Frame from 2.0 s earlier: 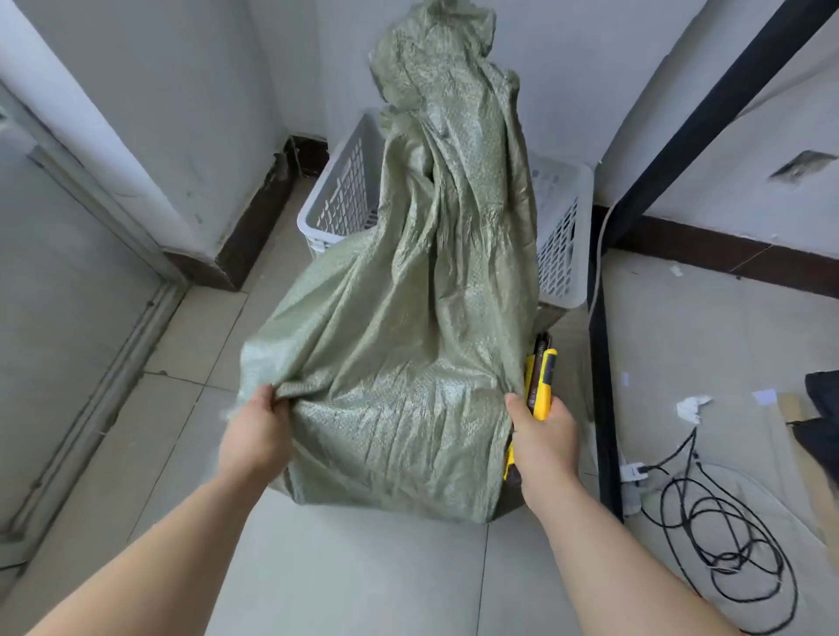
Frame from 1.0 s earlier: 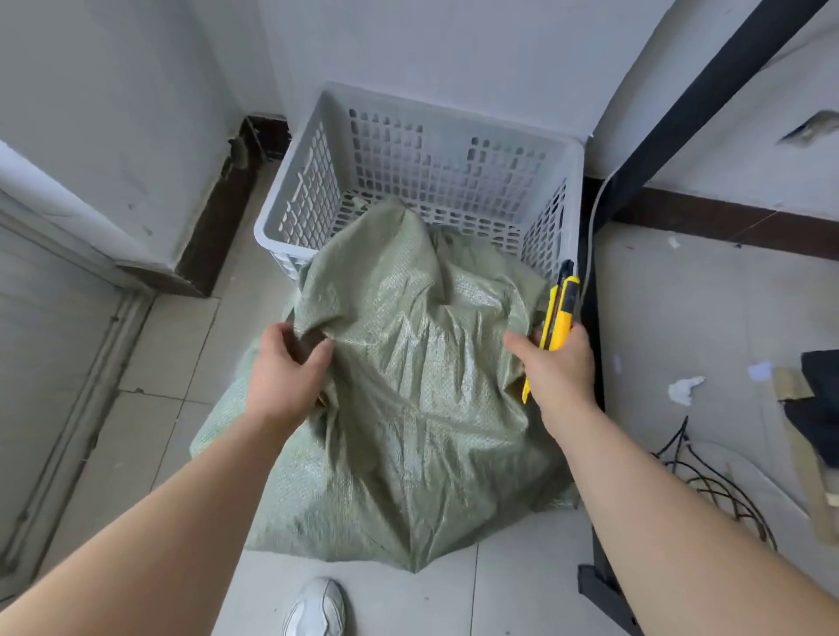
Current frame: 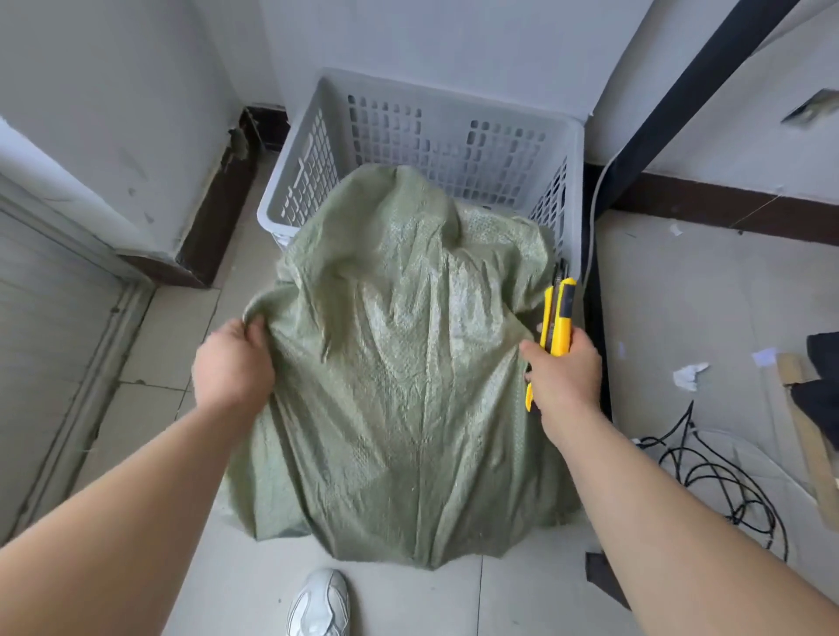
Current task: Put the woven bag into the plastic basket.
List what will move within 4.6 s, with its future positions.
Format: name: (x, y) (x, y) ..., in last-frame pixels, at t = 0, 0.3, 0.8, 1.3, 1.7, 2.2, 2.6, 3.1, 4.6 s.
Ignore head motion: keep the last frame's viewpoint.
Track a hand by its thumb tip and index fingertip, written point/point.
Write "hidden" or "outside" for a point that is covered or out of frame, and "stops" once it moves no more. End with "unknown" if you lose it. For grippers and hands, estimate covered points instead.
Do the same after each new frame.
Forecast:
green woven bag: (409, 367) (404, 362) (400, 385) (400, 381) (398, 384) (426, 347) (416, 249) (407, 144) outside
yellow and black utility knife: (554, 334) (521, 349) (514, 472) (516, 472) (569, 410) (669, 255) (758, 65) outside outside
left hand: (253, 312)/(253, 342) (287, 347)/(289, 365) (267, 513)/(227, 513) (252, 499)/(254, 503) (214, 393)/(209, 404) (228, 265)/(206, 307) (250, 41)/(208, 112) (172, 5)/(166, 19) outside
right hand: (524, 339)/(534, 337) (504, 359)/(510, 355) (483, 489)/(502, 480) (494, 489)/(507, 498) (537, 423)/(551, 426) (622, 278)/(642, 273) (693, 98)/(716, 91) outside outside

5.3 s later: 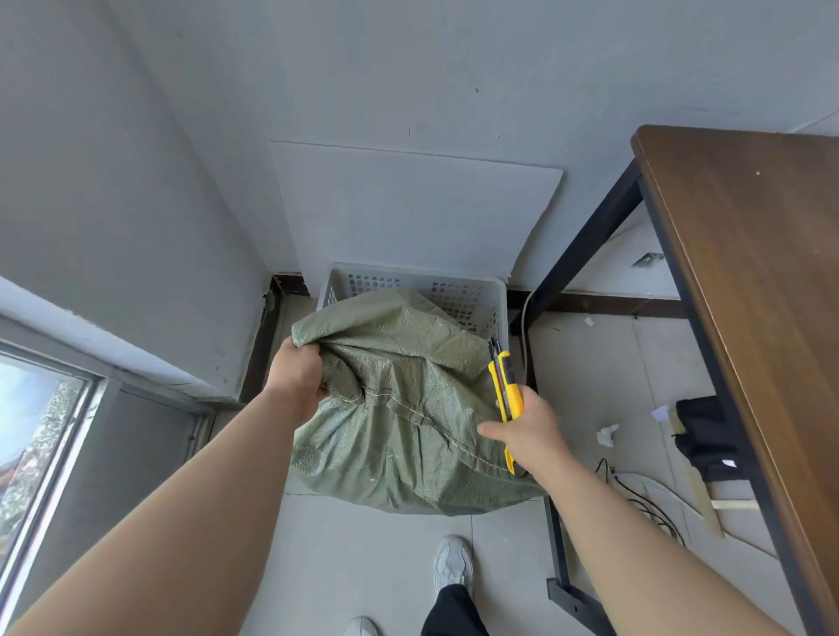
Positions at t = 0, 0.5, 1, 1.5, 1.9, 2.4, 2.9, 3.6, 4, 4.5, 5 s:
green woven bag: (406, 413) (410, 422) (432, 391) (445, 363) (456, 336) (462, 303) (465, 260) (467, 219) (445, 191) (458, 139) (464, 95)
yellow and black utility knife: (507, 400) (541, 371) (594, 287) (605, 245) (627, 208) (636, 182) (664, 105) (646, 66) (670, 37) outside outside
left hand: (318, 340)/(327, 327) (292, 360)/(306, 353) (290, 357)/(305, 348) (301, 303)/(318, 285) (289, 269)/(311, 256) (279, 255)/(300, 247) (290, 191)/(295, 184) (321, 153)/(315, 132) (288, 85)/(291, 76) outside outside
right hand: (476, 427)/(495, 403) (520, 398)/(529, 387) (567, 315)/(573, 306) (568, 270)/(586, 259) (591, 233)/(606, 222) (595, 205)/(614, 195) (608, 138)/(640, 123) (591, 92)/(617, 83) (609, 58)/(633, 53) outside outside

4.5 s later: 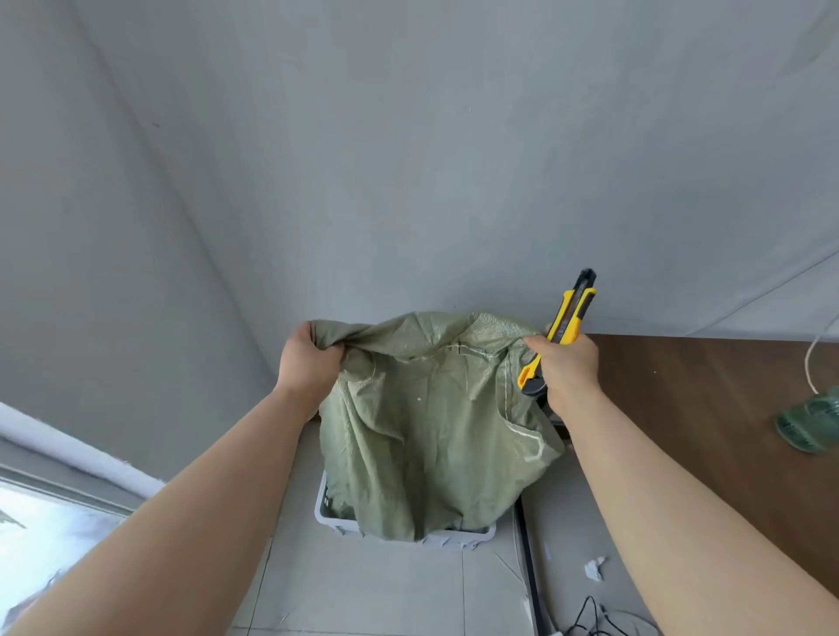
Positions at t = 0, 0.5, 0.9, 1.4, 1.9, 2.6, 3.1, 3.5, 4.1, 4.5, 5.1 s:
green woven bag: (430, 422) (431, 414) (435, 419) (434, 419) (427, 408) (406, 392) (393, 392) (394, 420) (467, 513) (483, 584) outside
yellow and black utility knife: (560, 330) (568, 300) (584, 292) (592, 267) (595, 250) (602, 212) (600, 204) (578, 175) (698, 113) (721, 88) outside
left hand: (336, 348)/(335, 338) (331, 326)/(329, 312) (325, 312)/(320, 301) (314, 297)/(309, 283) (292, 267)/(283, 254) (268, 211)/(261, 193) (249, 209)/(240, 189) (185, 214)/(168, 201) outside outside unknown
right hand: (524, 339)/(539, 337) (530, 308)/(550, 311) (544, 300)/(567, 303) (551, 273)/(574, 276) (548, 258)/(574, 261) (550, 216)/(578, 217) (543, 211)/(570, 208) (515, 185)/(547, 184) (596, 138)/(659, 127) (607, 126)/(699, 101) unknown

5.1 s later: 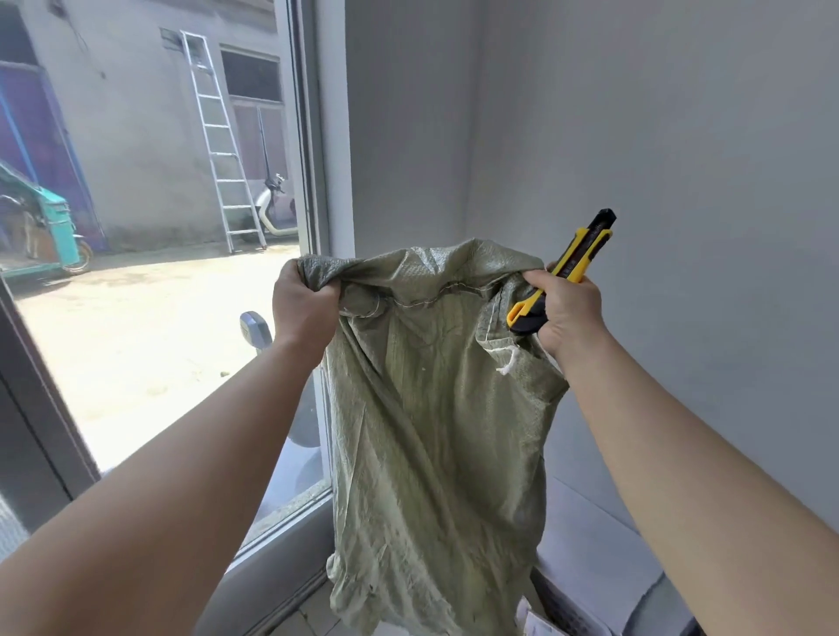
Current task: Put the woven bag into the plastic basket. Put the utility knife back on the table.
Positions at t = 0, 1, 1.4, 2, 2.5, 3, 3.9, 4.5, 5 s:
green woven bag: (439, 435) outside outside hidden hidden hidden hidden hidden hidden
yellow and black utility knife: (564, 270) (119, 469) outside hidden hidden hidden hidden hidden hidden
left hand: (333, 282)/(327, 269) outside unknown
right hand: (523, 275)/(544, 271) (60, 501)/(81, 487) outside unknown

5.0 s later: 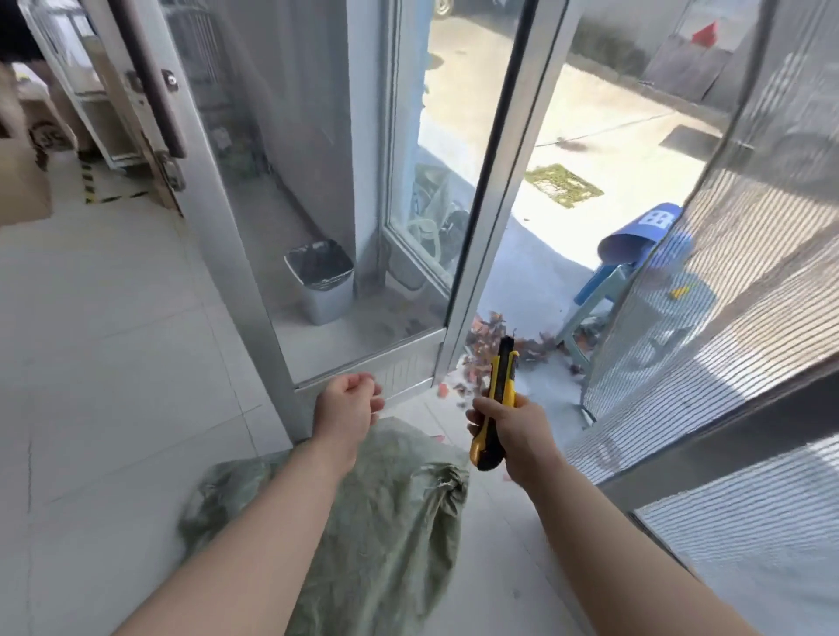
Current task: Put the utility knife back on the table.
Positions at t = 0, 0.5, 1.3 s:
yellow and black utility knife: (497, 400) outside hidden
left hand: (368, 380)/(376, 379) (707, 472)/(733, 481) unknown
right hand: (473, 401)/(477, 398) outside unknown

